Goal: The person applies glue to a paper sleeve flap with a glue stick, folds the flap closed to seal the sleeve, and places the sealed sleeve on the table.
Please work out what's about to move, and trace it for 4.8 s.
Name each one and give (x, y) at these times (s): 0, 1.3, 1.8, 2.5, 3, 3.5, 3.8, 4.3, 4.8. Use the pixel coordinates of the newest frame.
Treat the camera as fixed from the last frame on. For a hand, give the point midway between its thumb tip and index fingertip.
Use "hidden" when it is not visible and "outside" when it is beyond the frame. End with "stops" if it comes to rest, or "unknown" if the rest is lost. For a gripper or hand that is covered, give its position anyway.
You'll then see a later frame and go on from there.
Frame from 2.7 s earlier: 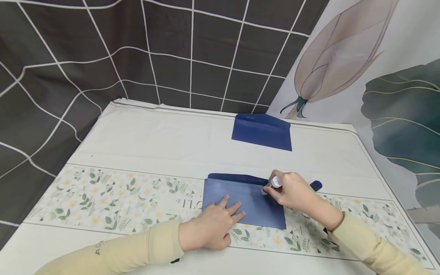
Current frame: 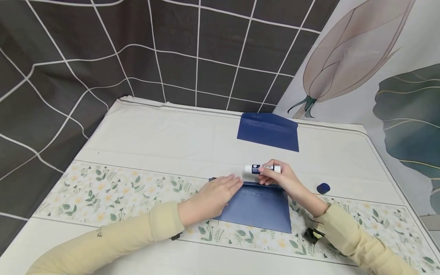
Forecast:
blue and white glue stick: (263, 169) (259, 180) (259, 178) (261, 167) (254, 171) (260, 174) (265, 175) (269, 174) (270, 174)
left hand: (239, 192) (251, 206) (253, 207) unknown
right hand: (263, 170) (259, 181) (260, 180) (262, 168) (256, 169) (264, 176) (269, 177) (273, 175) (274, 175)

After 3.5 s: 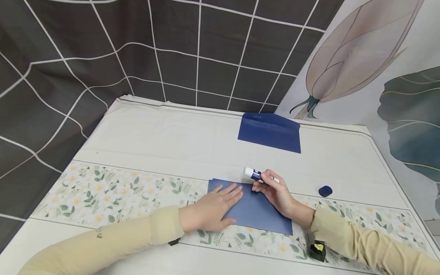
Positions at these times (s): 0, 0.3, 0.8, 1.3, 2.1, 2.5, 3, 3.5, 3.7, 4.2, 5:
blue and white glue stick: (261, 176) (266, 177) (270, 177) (271, 177) (270, 175) (277, 171) (289, 169) (300, 169) (302, 170) (310, 170) (311, 174)
blue paper sleeve stack: (250, 206) (250, 207) (250, 207) (250, 207) (250, 206) (250, 206) (250, 207) (250, 207) (249, 206) (229, 196) (160, 165)
left hand: (243, 209) (237, 208) (227, 205) (223, 205) (260, 214) (260, 209) (258, 204) (255, 198) (254, 199) (238, 187) (170, 159)
right hand: (265, 179) (270, 179) (274, 178) (275, 177) (274, 176) (282, 168) (295, 167) (307, 171) (310, 172) (318, 171) (321, 177)

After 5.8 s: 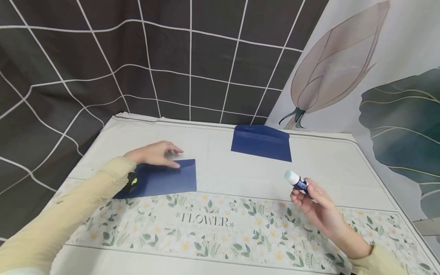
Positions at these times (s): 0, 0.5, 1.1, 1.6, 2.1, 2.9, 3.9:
blue and white glue stick: (301, 185) (292, 197) (289, 198) (288, 196) (284, 197) (277, 199) (234, 179)
blue paper sleeve: (261, 144) (261, 144) (262, 145) (256, 145) (241, 162) (240, 199) (243, 202)
left hand: (183, 159) (233, 131) (244, 129) (235, 129) (219, 140) (217, 172) (228, 216)
right hand: (308, 188) (298, 199) (294, 200) (291, 199) (289, 200) (281, 201) (232, 181)

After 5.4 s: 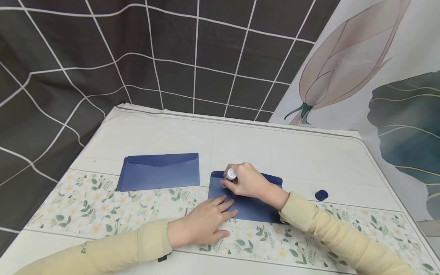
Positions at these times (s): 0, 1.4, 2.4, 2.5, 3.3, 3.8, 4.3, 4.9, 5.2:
blue and white glue stick: (230, 177) (281, 185) (248, 173) (236, 173) (219, 172) (234, 174) (255, 177) (275, 179) (284, 180)
right hand: (226, 181) (278, 187) (244, 175) (234, 175) (216, 177) (232, 179) (252, 180) (273, 182) (282, 182)

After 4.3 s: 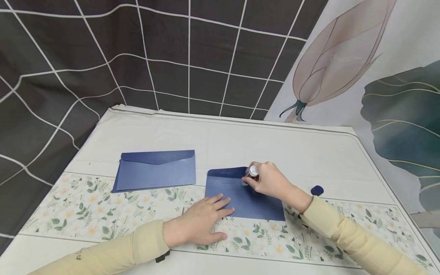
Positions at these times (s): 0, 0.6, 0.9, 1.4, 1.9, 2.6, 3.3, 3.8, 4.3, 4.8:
blue and white glue stick: (250, 175) (271, 177) (280, 177) (289, 173) (262, 154) (250, 161) (247, 173) stops
left hand: (234, 224) (233, 224) (233, 223) (231, 214) (233, 195) (232, 189) (239, 198) unknown
right hand: (247, 178) (268, 180) (277, 180) (287, 173) (264, 155) (251, 162) (247, 174) (248, 176) stops

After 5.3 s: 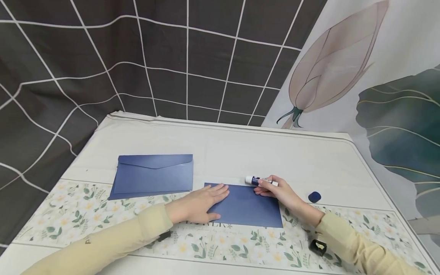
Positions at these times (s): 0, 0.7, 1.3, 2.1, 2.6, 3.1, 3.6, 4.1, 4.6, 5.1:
blue and white glue stick: (261, 182) (266, 182) (266, 183) (269, 184) (274, 177) (273, 179) (272, 182) (270, 183) (239, 167) (171, 145)
blue paper sleeve: (242, 205) (243, 205) (242, 204) (242, 205) (239, 202) (183, 173) (156, 170) (155, 176) stops
left hand: (228, 205) (225, 207) (249, 212) (233, 202) (232, 194) (187, 157) (159, 155) (160, 162) (164, 168) (164, 174)
right hand: (263, 184) (269, 185) (268, 184) (271, 187) (276, 180) (275, 182) (274, 186) (271, 186) (239, 169) (173, 145)

